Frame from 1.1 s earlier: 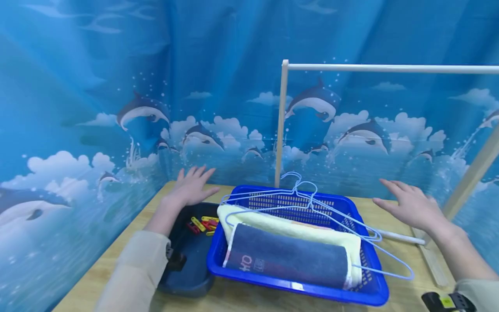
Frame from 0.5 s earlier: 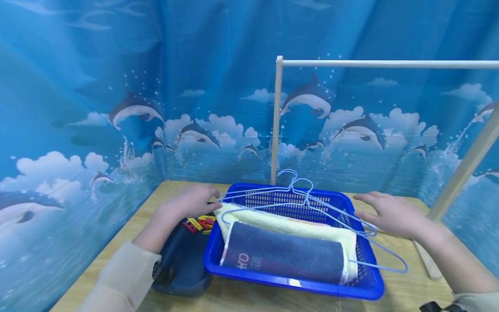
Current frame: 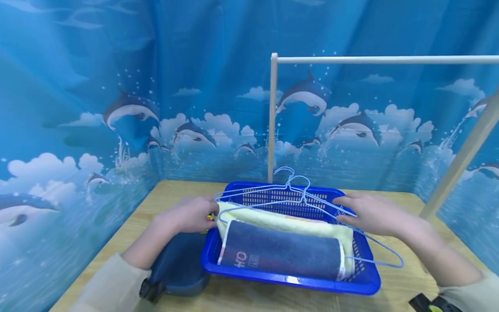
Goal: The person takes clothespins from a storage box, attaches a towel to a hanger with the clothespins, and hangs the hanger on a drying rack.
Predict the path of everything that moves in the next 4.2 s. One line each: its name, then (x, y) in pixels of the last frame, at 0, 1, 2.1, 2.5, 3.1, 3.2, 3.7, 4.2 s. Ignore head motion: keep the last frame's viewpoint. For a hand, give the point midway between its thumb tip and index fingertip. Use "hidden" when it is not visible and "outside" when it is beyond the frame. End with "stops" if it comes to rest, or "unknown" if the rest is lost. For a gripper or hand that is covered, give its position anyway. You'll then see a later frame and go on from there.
light blue wire hanger: (302, 202) (304, 202) (304, 187) stops
right hand: (333, 212) (343, 225) (344, 209) (346, 207) (346, 204) (347, 203) (352, 205) (349, 201)

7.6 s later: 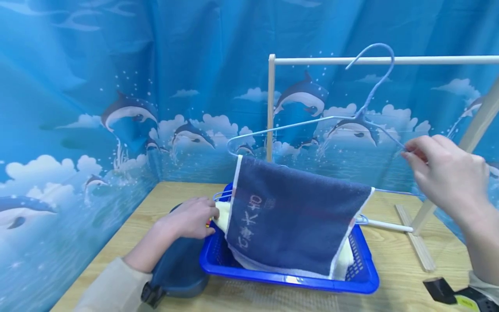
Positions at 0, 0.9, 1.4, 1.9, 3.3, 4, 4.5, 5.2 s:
light blue wire hanger: (359, 118) (369, 120) (369, 122) (368, 124) (366, 126) (364, 127) (364, 127) (360, 130)
dark blue towel: (293, 219) (301, 213) stops
left hand: (214, 228) (200, 207) (194, 192) (201, 198) (207, 226) (204, 228) (203, 225) (197, 213)
right hand: (410, 154) (417, 161) (416, 164) (416, 165) (414, 167) (412, 168) (411, 169) (407, 170)

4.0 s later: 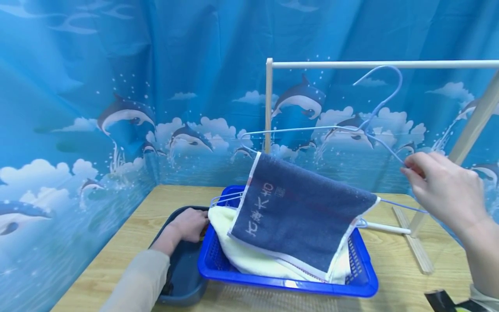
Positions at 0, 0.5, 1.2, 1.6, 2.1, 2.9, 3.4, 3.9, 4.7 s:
light blue wire hanger: (362, 129) (361, 130) (357, 132) (358, 132) (354, 135) (347, 139) stops
red clothespin: hidden hidden (200, 214) (200, 207) (200, 199) (195, 205) (200, 195) (210, 189) (234, 184)
left hand: (202, 232) (201, 228) (194, 216) (194, 207) (192, 199) (184, 206) (193, 197) (204, 194) (226, 183)
right hand: (409, 170) (408, 171) (404, 172) (405, 172) (403, 174) (394, 177) stops

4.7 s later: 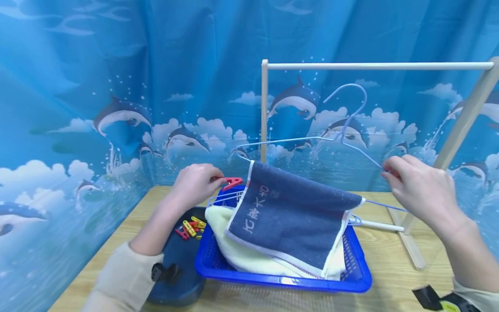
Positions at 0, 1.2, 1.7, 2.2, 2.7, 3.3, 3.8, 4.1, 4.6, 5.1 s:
light blue wire hanger: (339, 140) (337, 140) (333, 138) (327, 134) (323, 135) (318, 136) stops
red clothespin: (232, 183) (247, 176) (248, 178) (248, 173) (254, 170) (264, 170) (260, 169) (258, 170) stops
left hand: (224, 182) (246, 168) (245, 175) (251, 177) (259, 176) (269, 174) (263, 172) (262, 172) (261, 169) (258, 170)
right hand: (385, 175) (383, 174) (379, 171) (373, 165) (368, 161) (363, 162) stops

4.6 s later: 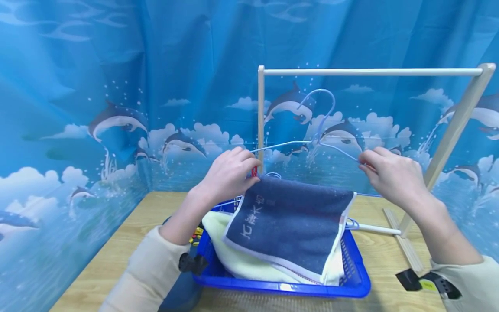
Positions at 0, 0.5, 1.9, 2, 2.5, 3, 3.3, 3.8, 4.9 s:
left hand: (259, 174) (255, 174) (250, 178) (250, 178) (253, 179) (251, 179) (250, 184) (228, 191) (196, 208)

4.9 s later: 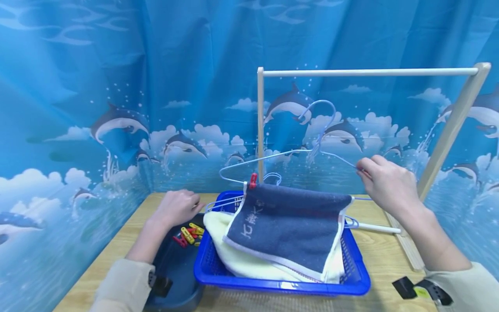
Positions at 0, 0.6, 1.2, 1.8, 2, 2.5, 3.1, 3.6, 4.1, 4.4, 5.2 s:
left hand: (197, 208) (194, 208) (196, 217) (199, 229) (201, 232) (201, 236) (198, 238) (195, 232) (196, 219) (196, 214) (192, 215)

